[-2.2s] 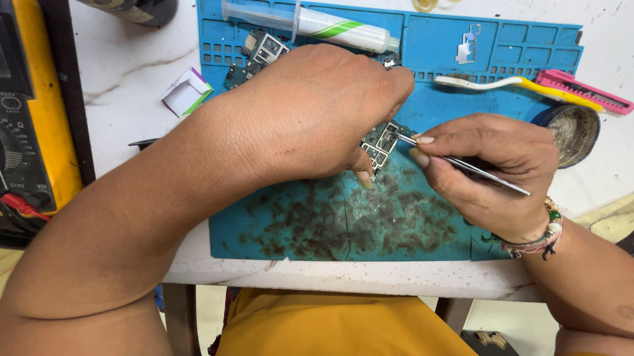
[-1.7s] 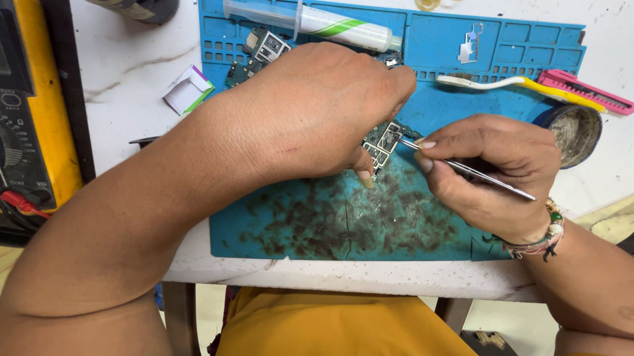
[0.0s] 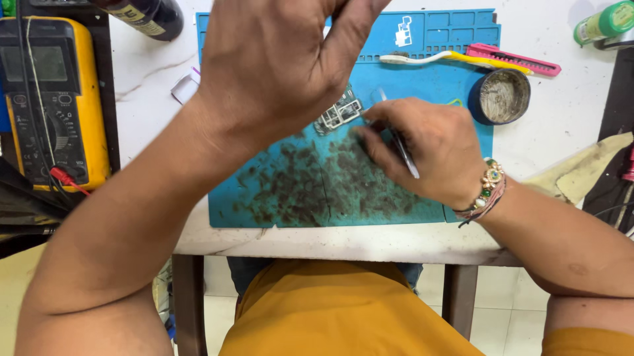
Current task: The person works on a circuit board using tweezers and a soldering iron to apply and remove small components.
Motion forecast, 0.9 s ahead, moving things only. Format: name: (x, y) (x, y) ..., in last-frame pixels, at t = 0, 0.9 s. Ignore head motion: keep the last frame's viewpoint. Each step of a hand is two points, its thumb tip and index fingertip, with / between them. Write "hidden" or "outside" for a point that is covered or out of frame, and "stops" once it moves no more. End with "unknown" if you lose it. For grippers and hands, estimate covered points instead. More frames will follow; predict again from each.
metal tweezers: (399, 140) (444, 97)
green circuit board with metal shield frames: (337, 111) (353, 133)
right hand: (365, 134)/(368, 120) (407, 94)/(416, 69)

